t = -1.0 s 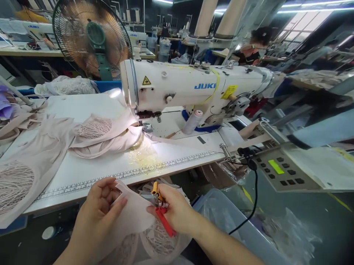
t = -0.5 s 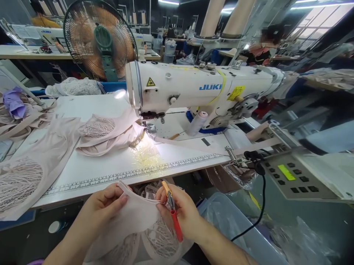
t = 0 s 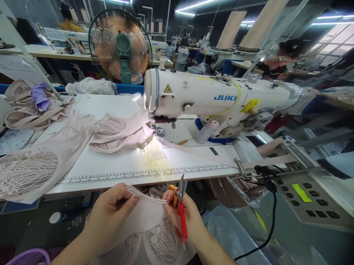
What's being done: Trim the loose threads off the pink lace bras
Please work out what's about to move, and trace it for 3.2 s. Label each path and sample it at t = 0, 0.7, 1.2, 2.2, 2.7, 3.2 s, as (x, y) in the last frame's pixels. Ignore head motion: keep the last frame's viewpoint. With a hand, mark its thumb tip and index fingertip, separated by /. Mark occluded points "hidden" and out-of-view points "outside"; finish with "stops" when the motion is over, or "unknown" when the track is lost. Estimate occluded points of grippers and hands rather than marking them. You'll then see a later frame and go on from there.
red and orange scissors: (180, 206) (179, 205) (173, 219) (179, 217) (178, 228) (177, 226)
pink lace bra: (145, 232) (143, 235) (150, 232) (152, 236) (151, 234) (150, 233)
left hand: (134, 195)/(130, 206) (134, 198)/(127, 209) (134, 208)/(139, 195) (155, 204)/(150, 209) (149, 202)/(144, 207) (149, 199)/(144, 207)
right hand: (164, 205)/(169, 204) (163, 204)/(169, 204) (160, 213)/(165, 211) (167, 233)/(172, 220) (170, 233)/(181, 231) (164, 235)/(183, 232)

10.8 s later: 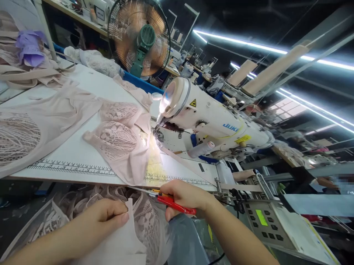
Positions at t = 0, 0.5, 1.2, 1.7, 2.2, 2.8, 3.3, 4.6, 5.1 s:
red and orange scissors: (168, 200) (157, 188) (157, 205) (174, 221) (201, 227) (184, 223) (213, 234) (188, 230) (184, 231)
pink lace bra: (127, 241) (148, 231) (138, 237) (151, 239) (164, 238) (162, 231) (174, 236) (182, 252) (168, 243)
left hand: (133, 218)/(116, 231) (130, 202)/(134, 212) (117, 196)/(113, 180) (141, 194)/(137, 182) (164, 208)/(158, 211) (164, 197)/(154, 197) (167, 202)/(157, 203) (172, 234)/(184, 235) (168, 214)/(161, 216)
right hand: (160, 228)/(172, 203) (143, 210)/(152, 197) (150, 211)/(156, 207) (162, 225)/(166, 218) (185, 221)/(189, 227) (172, 219)/(176, 220) (197, 222)/(200, 227) (180, 227)/(189, 230) (173, 231)/(177, 229)

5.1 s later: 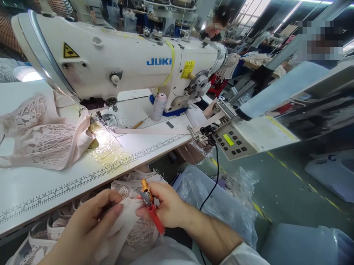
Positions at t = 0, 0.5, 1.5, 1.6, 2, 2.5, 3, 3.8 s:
red and orange scissors: (150, 205) (155, 205) (154, 202) (159, 195) (175, 204) (178, 202) (177, 202) (156, 212)
pink lace bra: (130, 230) (124, 231) (130, 233) (135, 232) (136, 228) (134, 232) (135, 235) (128, 241)
left hand: (122, 204)/(121, 207) (118, 199)/(115, 202) (129, 203)/(125, 205) (136, 203)/(132, 208) (141, 200)/(136, 209) (140, 199)/(134, 208) (140, 201)/(134, 210) (127, 200)/(129, 210)
right hand: (132, 216)/(145, 206) (136, 220)/(138, 201) (132, 218)/(145, 204) (142, 216)/(151, 204) (170, 236)/(178, 205) (174, 218)/(182, 203) (172, 218)/(183, 201) (138, 221)/(154, 212)

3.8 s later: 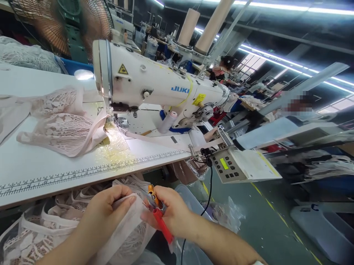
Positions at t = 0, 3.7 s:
red and orange scissors: (158, 212) (149, 176)
pink lace bra: (64, 124) (87, 210)
left hand: (131, 196)/(131, 207) (56, 191)/(76, 180)
right hand: (141, 216)/(155, 212) (141, 177)/(146, 177)

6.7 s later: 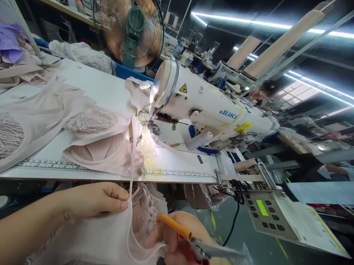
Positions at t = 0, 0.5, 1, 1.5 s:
red and orange scissors: (191, 241) (163, 196) (159, 186) (152, 214)
pink lace bra: (113, 237) (108, 234) (103, 233) (118, 236)
left hand: (133, 206)/(110, 209) (127, 205)/(107, 212) (119, 202)/(103, 212) (112, 199)/(114, 208)
right hand: (164, 253)/(171, 248) (152, 215)/(167, 201) (148, 208)/(163, 188) (131, 258)/(142, 215)

